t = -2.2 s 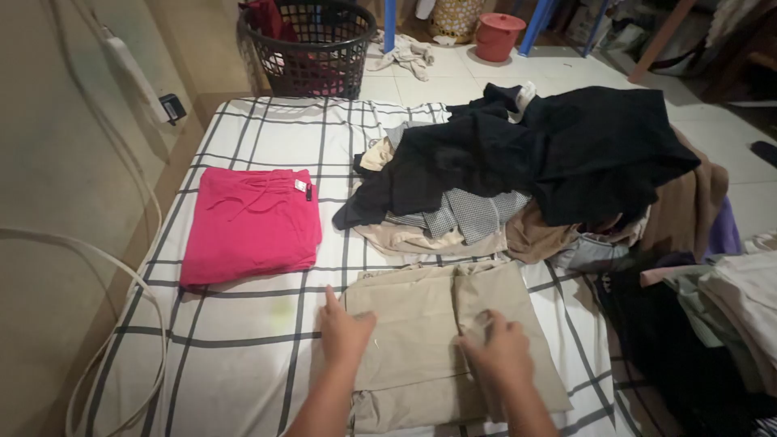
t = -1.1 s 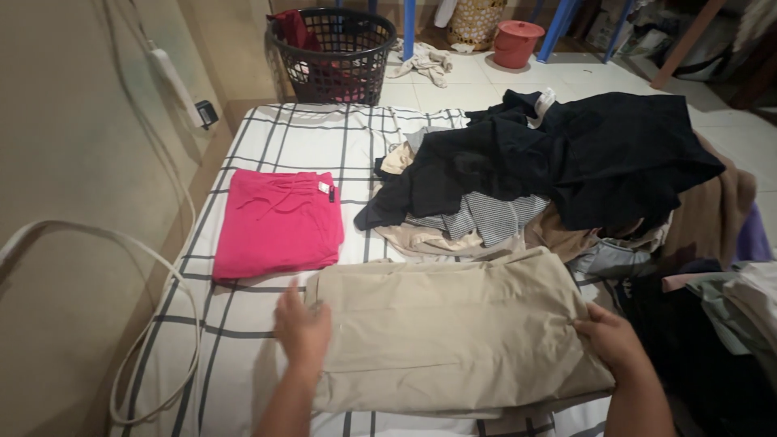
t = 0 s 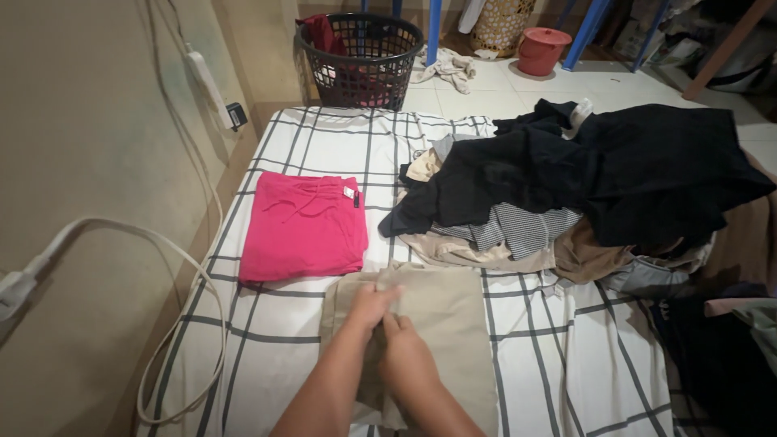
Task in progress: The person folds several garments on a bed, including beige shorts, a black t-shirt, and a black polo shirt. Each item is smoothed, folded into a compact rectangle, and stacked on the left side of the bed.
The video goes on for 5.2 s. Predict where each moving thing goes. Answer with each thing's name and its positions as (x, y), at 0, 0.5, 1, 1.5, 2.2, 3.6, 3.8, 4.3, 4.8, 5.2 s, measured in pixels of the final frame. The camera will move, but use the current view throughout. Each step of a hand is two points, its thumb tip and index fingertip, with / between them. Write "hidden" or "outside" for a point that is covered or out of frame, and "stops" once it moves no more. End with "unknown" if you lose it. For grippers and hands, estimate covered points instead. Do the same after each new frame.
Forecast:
beige shorts: (419, 340) (389, 343) (386, 349) (390, 343) (457, 346) (412, 336) (403, 336) (398, 337) stops
left hand: (399, 288)/(398, 287) (333, 270)/(343, 269) (345, 309)/(321, 305) (363, 292)/(403, 287) (479, 333)/(465, 311) (350, 302)/(385, 297) (350, 303)/(383, 297) (335, 287)/(361, 292) (346, 298)/(332, 276) (388, 310)/(368, 283)
right hand: (390, 349)/(382, 311) (405, 346)/(411, 313) (385, 347)/(394, 314) (379, 337)/(423, 288) (606, 329)/(603, 329) (407, 298)/(414, 276) (393, 297)/(400, 274) (350, 309)/(359, 284) (410, 313)/(420, 284) (399, 316)/(413, 285)

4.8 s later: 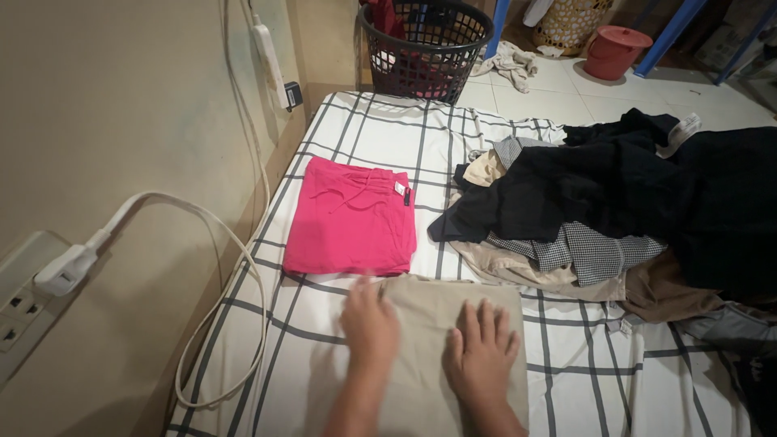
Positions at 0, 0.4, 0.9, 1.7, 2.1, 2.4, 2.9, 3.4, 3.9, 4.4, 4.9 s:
beige shorts: (437, 359) (431, 359) (440, 360) (435, 363) (438, 359) (469, 338) (481, 359) (481, 355) (483, 361) (470, 359) (463, 351)
left hand: (386, 306)/(373, 280) (429, 325)/(410, 292) (387, 297)/(374, 280) (409, 330)/(386, 299) (423, 344)/(418, 334) (413, 271)/(441, 271) (431, 316)/(430, 295) (434, 298)/(434, 293) (450, 336)/(441, 316) (432, 332)/(425, 306) (426, 318)/(402, 280)
right hand: (454, 333)/(469, 303) (440, 333)/(459, 301) (455, 355)/(472, 323) (453, 365)/(476, 333) (491, 346)/(498, 341) (485, 358)/(489, 337) (438, 418)/(428, 392) (546, 364)/(560, 360) (554, 356)/(555, 356) (542, 348)/(554, 336) (534, 345)/(558, 324)

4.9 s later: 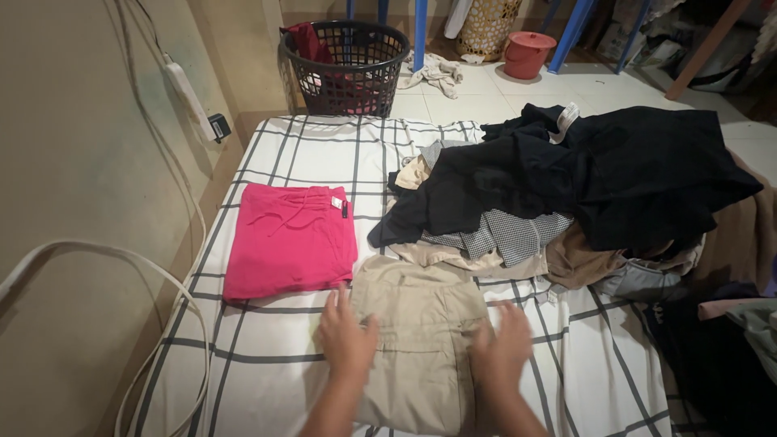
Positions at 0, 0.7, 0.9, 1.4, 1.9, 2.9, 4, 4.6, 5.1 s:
beige shorts: (414, 344) (424, 337) (423, 334) (424, 338) (338, 264) (302, 235) (298, 231) (288, 234) (288, 234)
left hand: (375, 318)/(348, 286) (419, 333)/(406, 306) (383, 324)/(362, 294) (378, 333)/(372, 329) (287, 240)/(282, 228) (251, 224)/(231, 196) (299, 232)/(281, 209) (385, 231)/(362, 200) (470, 241)/(465, 208)
right hand: (479, 326)/(497, 302) (439, 333)/(455, 304) (466, 328)/(493, 308) (472, 330)/(477, 334) (393, 243)/(404, 244) (352, 218)/(372, 202) (310, 237)/(325, 211) (455, 242)/(458, 207) (472, 237)/(476, 202)

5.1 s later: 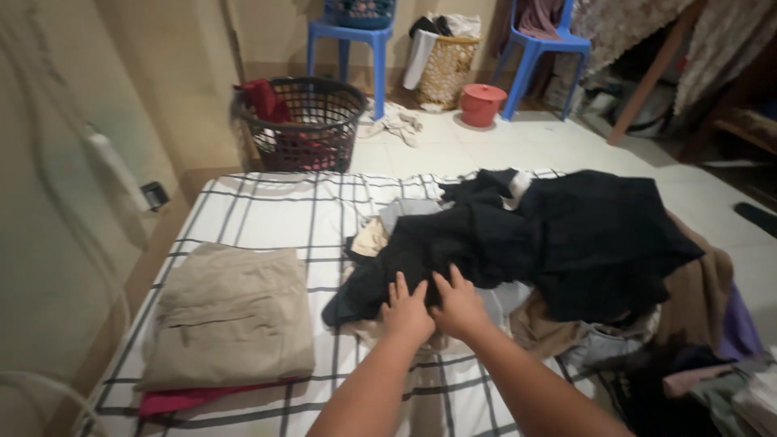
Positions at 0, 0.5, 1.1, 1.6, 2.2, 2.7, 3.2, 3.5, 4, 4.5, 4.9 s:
black t-shirt: (425, 257) (420, 262) (426, 310) (370, 425) (415, 369) (384, 413) (355, 428) (360, 427) (393, 411) (438, 402) (441, 246)
left hand: (432, 317)/(424, 280) (427, 296)/(424, 278) (396, 354)/(385, 333) outside/(350, 378) (307, 346)/(310, 327) outside outside/(417, 392) outside/(439, 369) (445, 307)/(440, 265) (282, 273)/(285, 257) (156, 93)/(152, 59)
right hand: (433, 312)/(436, 273) (438, 300)/(437, 271) (475, 351)/(465, 342) outside/(383, 436) (543, 319)/(525, 303) outside/(511, 405) (481, 403)/(480, 384) (484, 372)/(474, 371) (446, 406)/(435, 377) (593, 400)/(576, 382) (736, 254)/(728, 223)

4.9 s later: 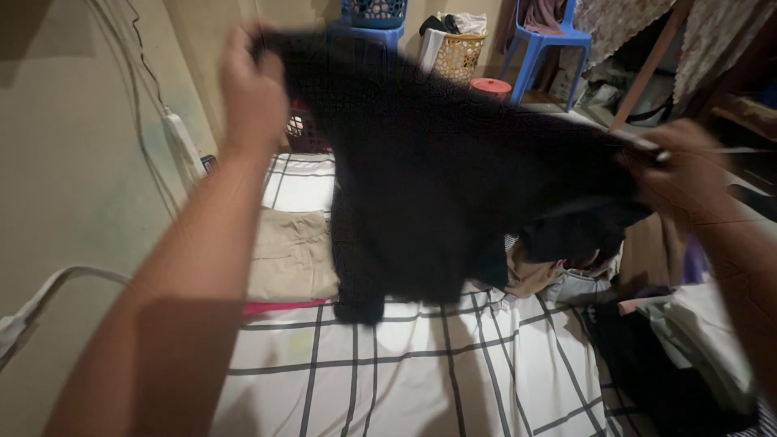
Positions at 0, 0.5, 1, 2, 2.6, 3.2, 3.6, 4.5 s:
black t-shirt: (437, 170) (422, 337) (420, 333) (420, 356) (415, 348) (418, 361) (428, 360) (427, 358)
left hand: (275, 57)/(276, 38) (323, 407)/(343, 381) (332, 318)/(299, 308) (319, 344)/(293, 340) (344, 296)/(342, 302) (318, 283)/(310, 269) (331, 345)/(324, 332) (310, 365)/(306, 356)
right hand: (630, 168)/(628, 149) (574, 419)/(569, 417) (534, 340)/(552, 331) (523, 338)/(530, 325) (488, 323)/(492, 315) (521, 292)/(524, 283) (379, 351)/(390, 326) (409, 371)/(407, 361)

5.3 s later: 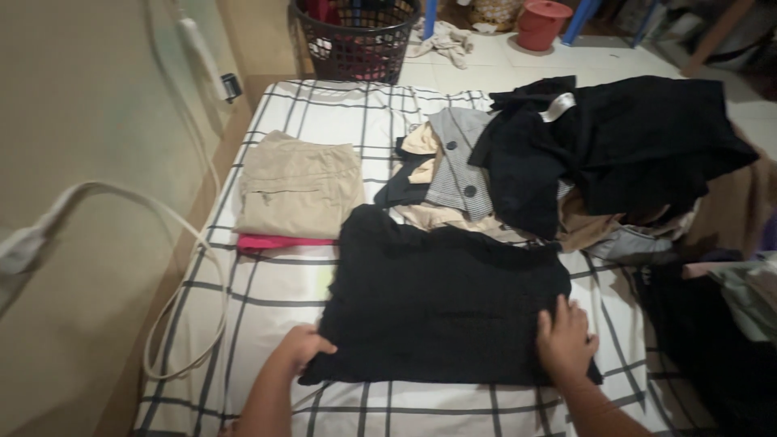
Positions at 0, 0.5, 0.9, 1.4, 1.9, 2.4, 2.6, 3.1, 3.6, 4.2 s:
black t-shirt: (447, 306) (449, 316) (453, 310) (459, 301) (452, 326) (449, 334) (451, 334) (444, 333) (454, 335) (451, 335)
left hand: (334, 342)/(328, 340) (411, 267)/(400, 240) (438, 250)/(431, 224) (444, 236)/(433, 228) (416, 291)/(415, 287) (414, 346)/(410, 326) (459, 331)/(450, 318) (446, 330)/(442, 305) (363, 289)/(364, 266) (362, 312)/(354, 293)
right hand: (545, 314)/(566, 299) (554, 289)/(567, 288) (545, 268)/(571, 246) (571, 246)/(568, 247) (588, 314)/(588, 315) (588, 341)/(589, 346) (581, 316)/(579, 302) (558, 309)/(581, 298) (404, 302)/(414, 302) (427, 286)/(426, 282)

